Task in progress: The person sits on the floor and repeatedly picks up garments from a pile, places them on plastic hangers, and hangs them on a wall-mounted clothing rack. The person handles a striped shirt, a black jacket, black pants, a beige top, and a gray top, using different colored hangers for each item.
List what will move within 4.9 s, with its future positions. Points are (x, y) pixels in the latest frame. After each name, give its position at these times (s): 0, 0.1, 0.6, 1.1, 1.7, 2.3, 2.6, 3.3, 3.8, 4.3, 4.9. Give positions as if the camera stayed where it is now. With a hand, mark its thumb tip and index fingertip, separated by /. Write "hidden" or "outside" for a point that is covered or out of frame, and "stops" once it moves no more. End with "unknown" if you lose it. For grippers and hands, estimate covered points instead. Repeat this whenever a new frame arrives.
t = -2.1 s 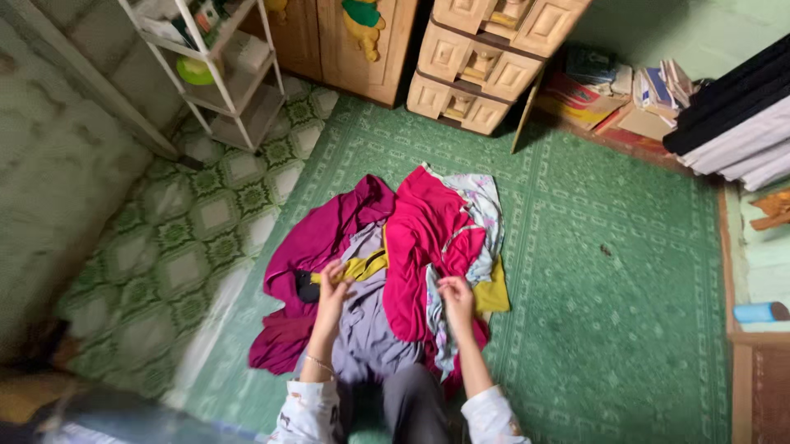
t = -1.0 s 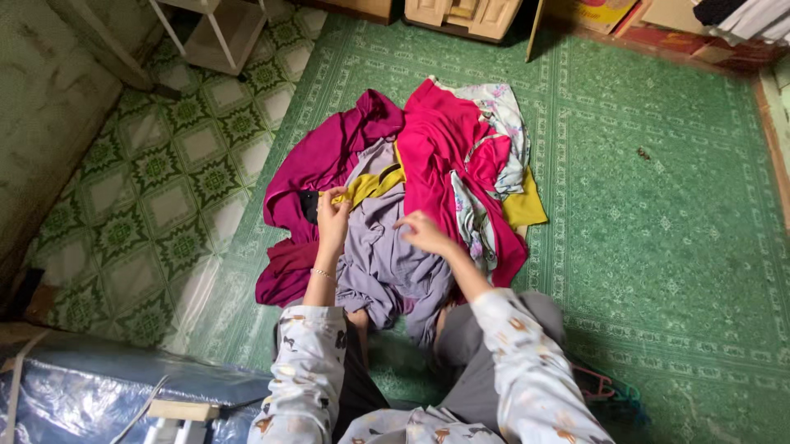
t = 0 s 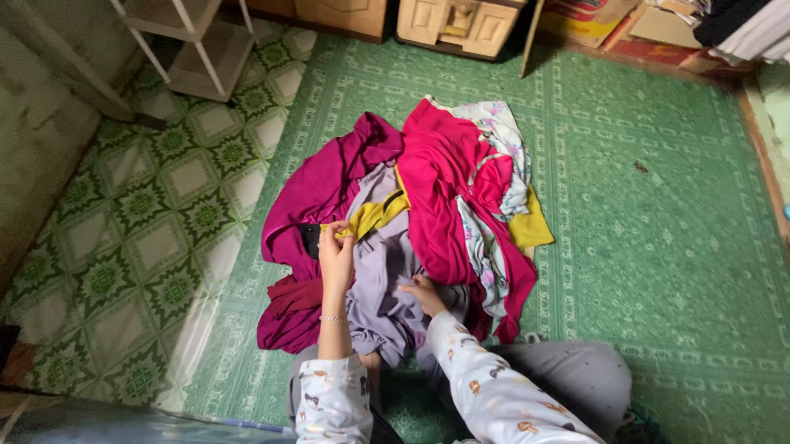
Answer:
lavender-gray dress: (386, 290) (394, 301) (428, 318) (411, 316) (479, 241) (467, 293) (432, 285) (408, 282) (410, 286) (413, 292) (427, 281)
white plastic hanger: hidden hidden hidden hidden hidden hidden (616, 439) (615, 415) (600, 409) (610, 410) (688, 392)
left hand: (352, 234)/(348, 226) (365, 238)/(355, 229) (429, 296)/(433, 282) (422, 303)/(434, 295) (444, 272)/(465, 271) (550, 277)/(558, 271) (588, 317)/(599, 308) (562, 279)/(565, 269) (558, 282)/(566, 271) (564, 287)/(576, 272) (567, 304)/(582, 284)
right hand: (389, 282)/(393, 272) (398, 290)/(398, 274) (463, 330)/(459, 303) (444, 304)/(432, 281) (757, 232)/(766, 218) (610, 358)/(619, 346) (659, 421)/(653, 422) (596, 410)/(597, 406) (564, 415)/(562, 406) (580, 404)/(572, 397) outside/(709, 409)

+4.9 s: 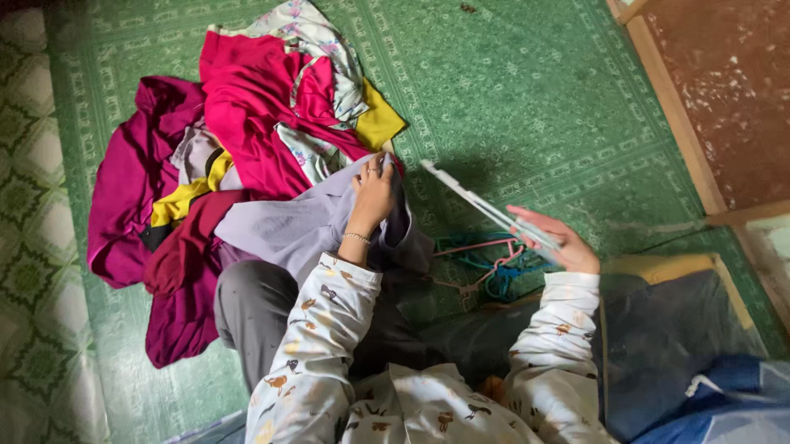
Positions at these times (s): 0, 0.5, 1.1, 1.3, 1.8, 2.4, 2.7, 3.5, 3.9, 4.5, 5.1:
lavender-gray dress: (309, 224) (310, 239) (299, 242) (293, 243) (366, 256) (380, 253) (380, 256) (386, 255) (372, 246) (265, 332) (250, 356)
white plastic hanger: (491, 212) (448, 237) (409, 192) (403, 220) (393, 225) (387, 228) (387, 223) (421, 210) (412, 209) (309, 269) (315, 288)
left hand: (386, 188)/(389, 163) (405, 214)/(418, 198) (356, 200)/(363, 182) (356, 206)/(366, 193) (355, 218)/(361, 210) (383, 238)/(373, 229) (378, 233)/(368, 227) (359, 228)/(342, 219) (319, 216)/(294, 205) (140, 376)/(145, 361) (203, 385)/(173, 378)
right hand: (535, 235)/(513, 216) (455, 229)/(441, 224) (390, 240)/(402, 223) (392, 229)/(403, 214) (475, 225)/(465, 210) (486, 198)/(487, 186) (450, 211)/(450, 204) (449, 206)/(454, 200) (426, 209)/(433, 203) (345, 246)/(343, 238) (353, 261)/(347, 262)

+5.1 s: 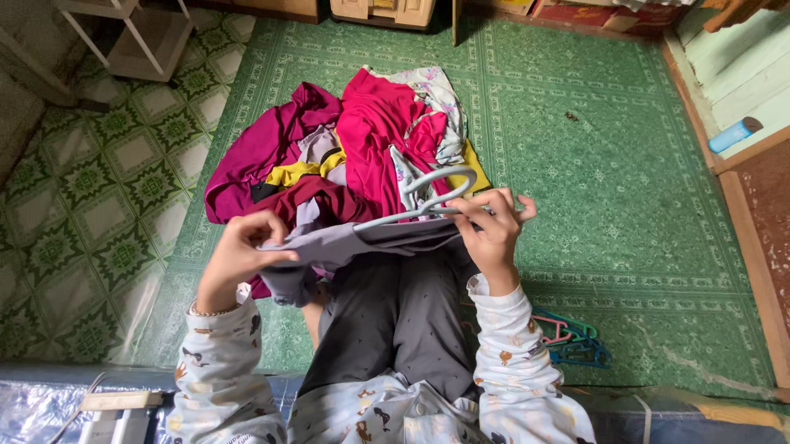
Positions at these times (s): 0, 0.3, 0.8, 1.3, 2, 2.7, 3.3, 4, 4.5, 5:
lavender-gray dress: (346, 247) (341, 256) (358, 259) (373, 255) (373, 241) (384, 177) (407, 77) outside hidden hidden
white plastic hanger: (417, 216) (427, 216) (406, 224) (389, 226) (360, 208) (390, 86) outside outside hidden hidden
left hand: (299, 256)/(284, 238) (283, 278)/(279, 245) (323, 250)/(317, 232) (342, 242)/(331, 230) (318, 221)/(310, 217) (343, 95)/(326, 94) outside outside unknown
right hand: (452, 212)/(452, 204) (456, 209)/(462, 202) (441, 217)/(448, 210) (421, 222)/(426, 216) (470, 210)/(468, 200) (465, 114)/(465, 89) (485, 51)/(461, 28) outside unknown

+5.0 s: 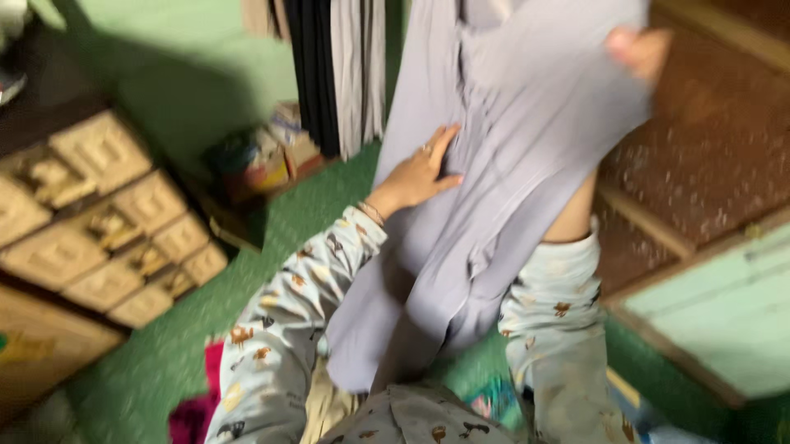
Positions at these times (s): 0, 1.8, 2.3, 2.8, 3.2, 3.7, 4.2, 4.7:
lavender-gray dress: (506, 173) hidden hidden outside outside outside stops
left hand: (458, 183)/(453, 127) outside outside outside outside outside (269, 64)/(270, 51) (171, 132)/(163, 126)

